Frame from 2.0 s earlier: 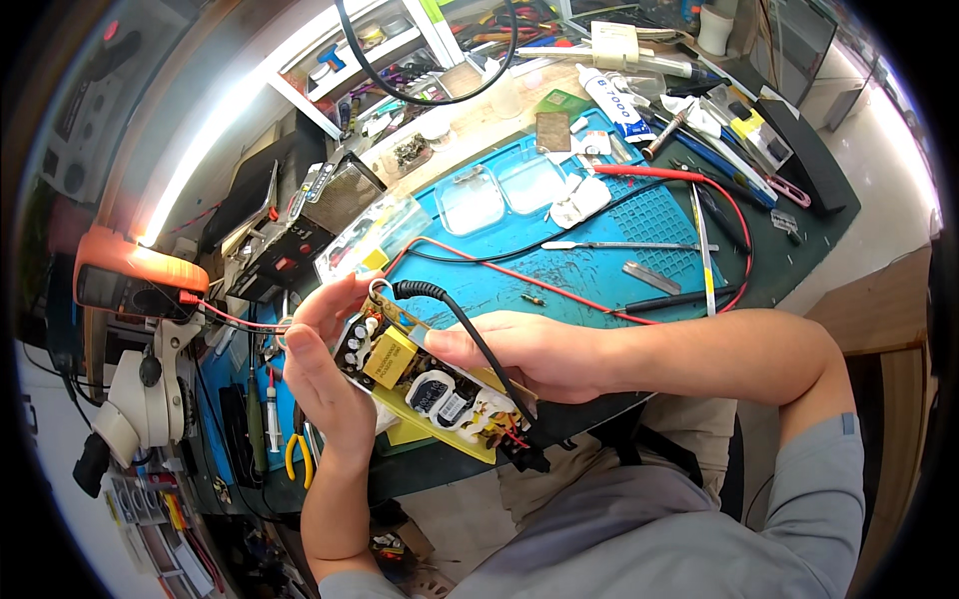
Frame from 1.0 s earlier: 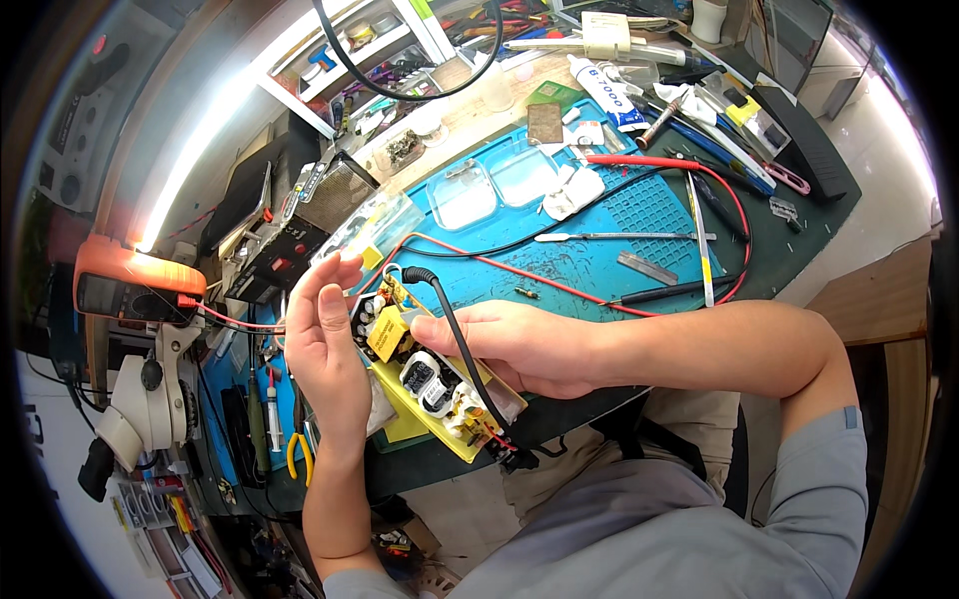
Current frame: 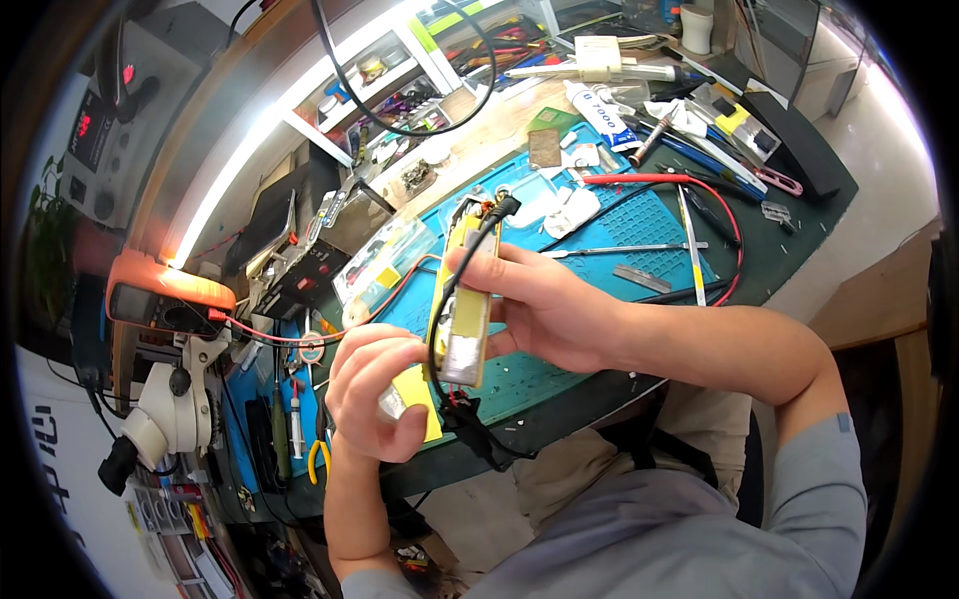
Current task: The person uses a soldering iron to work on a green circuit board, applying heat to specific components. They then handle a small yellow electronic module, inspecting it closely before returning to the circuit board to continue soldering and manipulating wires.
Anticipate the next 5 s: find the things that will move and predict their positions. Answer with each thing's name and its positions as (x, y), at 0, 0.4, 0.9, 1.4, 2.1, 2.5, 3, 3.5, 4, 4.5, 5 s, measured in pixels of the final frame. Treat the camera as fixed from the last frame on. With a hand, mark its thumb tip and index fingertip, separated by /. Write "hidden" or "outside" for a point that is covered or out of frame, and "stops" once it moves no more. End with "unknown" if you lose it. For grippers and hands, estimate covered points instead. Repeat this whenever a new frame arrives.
green and yellow power supply circuit board with black cable: (466, 294) (453, 291) (431, 262) (433, 263) (436, 259) stops
left hand: (464, 425)/(411, 339) (449, 370)/(387, 298) (406, 344)/(404, 308) (412, 341)/(415, 306) (415, 350)/(412, 301) (417, 351)/(414, 300) (415, 349)/(419, 306) (421, 352)/(417, 301) (431, 355)/(417, 300) stops
right hand: (463, 249)/(439, 271) (448, 252)/(456, 245) (472, 256)/(448, 243) (477, 257)/(458, 241) (477, 257)/(456, 229) stops

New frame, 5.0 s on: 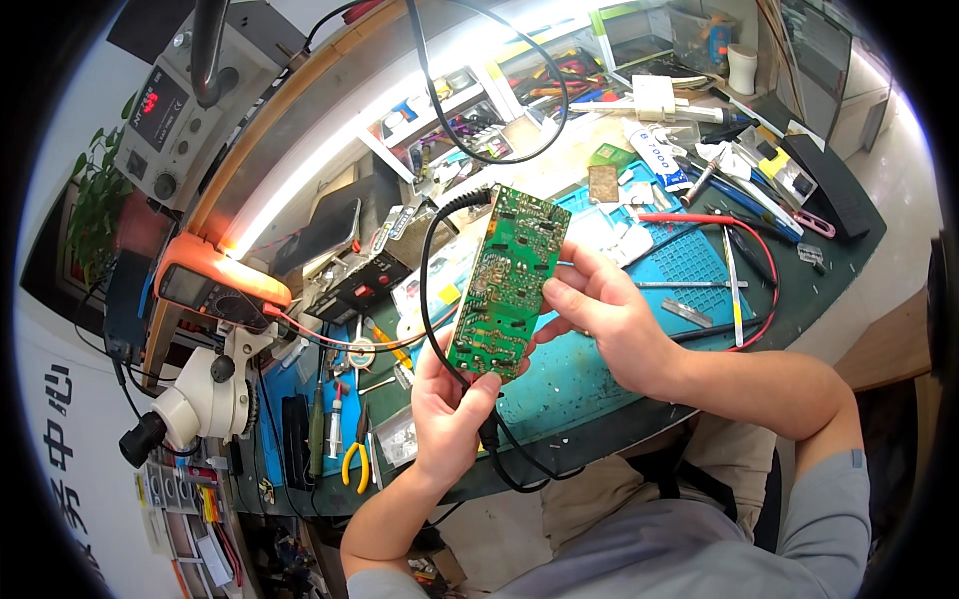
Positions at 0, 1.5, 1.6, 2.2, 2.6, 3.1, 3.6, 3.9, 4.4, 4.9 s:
green and yellow power supply circuit board with black cable: (508, 283) (507, 284) (506, 284) (503, 286) (495, 327) (494, 332) stops
left hand: (492, 372)/(478, 320) (491, 376)/(481, 319) (490, 376)/(482, 319) (490, 377)/(489, 325) (470, 380)/(448, 314) (471, 383)/(447, 320) (468, 387)/(444, 319) (477, 386)/(447, 317) stops
right hand: (548, 283)/(522, 249) (545, 284)/(520, 251) (545, 284)/(520, 251) (544, 288)/(525, 255) (535, 323)/(508, 279) (534, 328)/(504, 283) stops

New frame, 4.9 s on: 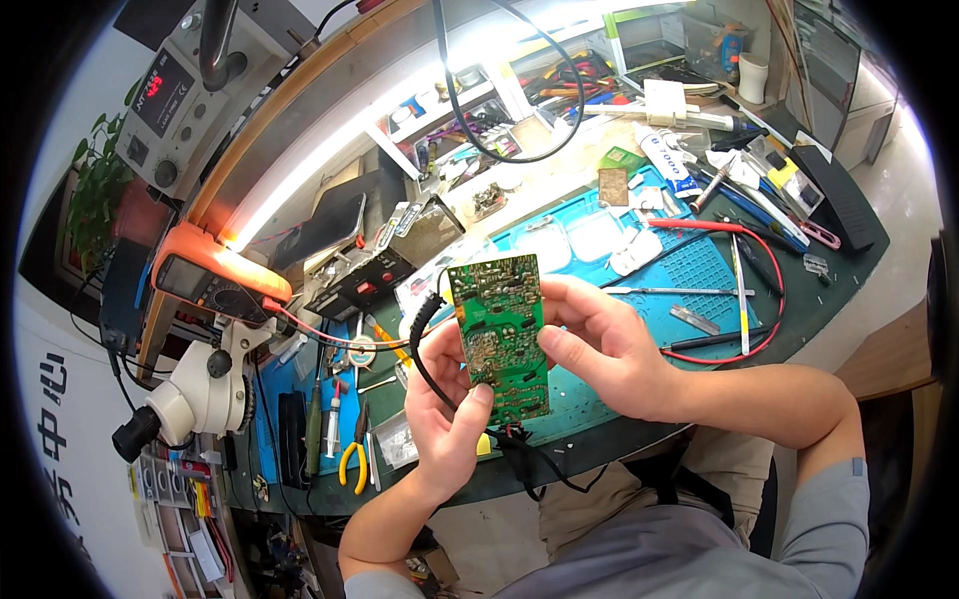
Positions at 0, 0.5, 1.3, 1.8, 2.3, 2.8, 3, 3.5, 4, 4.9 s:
green and yellow power supply circuit board with black cable: (501, 338) (506, 333) (538, 380) (524, 394) stops
left hand: (487, 387)/(456, 318) (480, 374)/(486, 313) (510, 402)/(510, 352) (489, 358)/(477, 336) (484, 357)/(477, 347) (483, 355)/(480, 344) (482, 354)/(479, 343) (478, 353)/(475, 344) stops
right hand: (543, 336)/(521, 286) (556, 289)/(543, 284) (538, 264)/(533, 255) (512, 350)/(493, 330) (509, 356)/(494, 337) (513, 348)/(499, 329) (512, 350)/(497, 329) (509, 345)/(501, 328) (511, 349)/(507, 333) (512, 345)/(509, 332)

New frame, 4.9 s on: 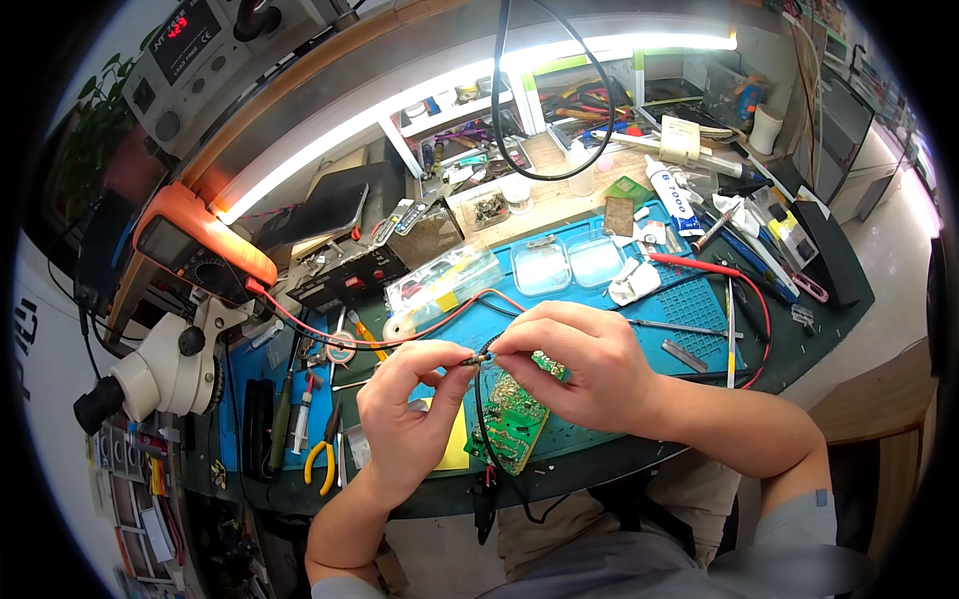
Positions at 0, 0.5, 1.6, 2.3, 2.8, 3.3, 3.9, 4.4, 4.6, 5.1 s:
green and yellow power supply circuit board with black cable: (511, 412) (511, 412) (511, 412) (511, 412) (511, 412) (523, 392) (520, 393) (517, 382) (501, 381) (491, 382)
small dark cylindrical electronic component: (477, 359) (478, 357) (479, 359) (484, 362) (533, 297) (539, 284) (532, 307) (540, 276) (555, 248) (543, 268)
left hand: (472, 366)/(462, 355) (473, 363)/(462, 351) (473, 366)/(463, 354) (478, 372)/(469, 358) (498, 377)/(453, 311) (541, 454)/(478, 333) (528, 440)/(488, 340) (511, 426)/(471, 323) (489, 395)/(478, 322) (452, 354)/(512, 346)
right hand: (509, 362)/(509, 349) (511, 362)/(510, 353) (515, 357)/(522, 345) (506, 367)/(497, 350) (542, 304)/(523, 293) (549, 294)/(549, 284) (541, 315)/(545, 306) (549, 284)/(552, 279) (560, 262)/(554, 245) (548, 283)/(540, 260)

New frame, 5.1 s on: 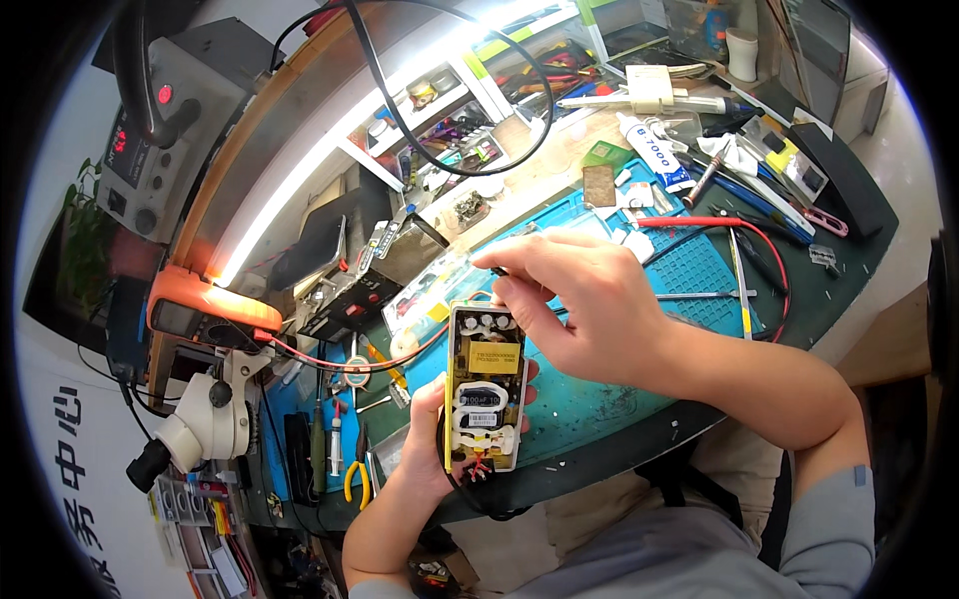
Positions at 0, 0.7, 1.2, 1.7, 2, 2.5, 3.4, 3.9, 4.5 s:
small dark cylindrical electronic component: (499, 271) (506, 285) (507, 286) (505, 284) (505, 284) (506, 286) (509, 291) (509, 297) (507, 288)
left hand: (440, 368)/(507, 346) (448, 381)/(519, 353) (444, 384)/(518, 356) (446, 384)/(518, 354) stops

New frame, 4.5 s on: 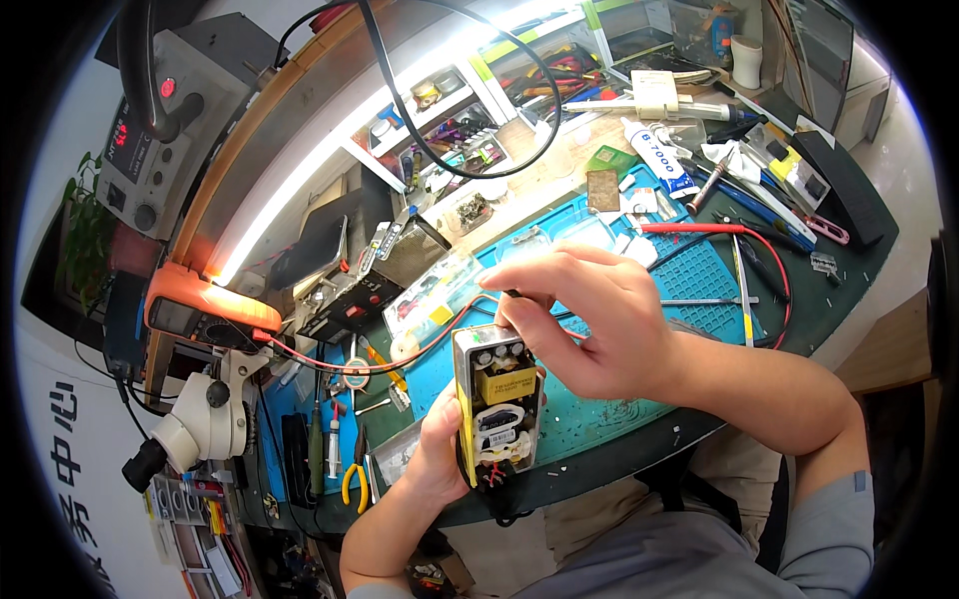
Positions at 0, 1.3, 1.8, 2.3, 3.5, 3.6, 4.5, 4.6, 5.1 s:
green and yellow power supply circuit board with black cable: (498, 404) (538, 409) (530, 414) (530, 414) (508, 412) (505, 411) (500, 422) stops
small dark cylindrical electronic component: (512, 294) (539, 258) (529, 270) (534, 269) (531, 226) (529, 227) hidden hidden hidden
left hand: (455, 391)/(512, 361) (552, 452)/(511, 351) (547, 461)/(503, 353) (550, 465)/(503, 350) (479, 428)/(487, 380) (471, 428)/(488, 370) (453, 444)/(492, 384) (454, 444)/(493, 382) (456, 429)/(506, 364)
right hand: (523, 299)/(500, 278) (537, 274)/(520, 247) (527, 283)/(524, 257) (533, 283)/(524, 259) (530, 239)/(530, 228) (528, 241)/(527, 231) (514, 301)/(511, 292) stops

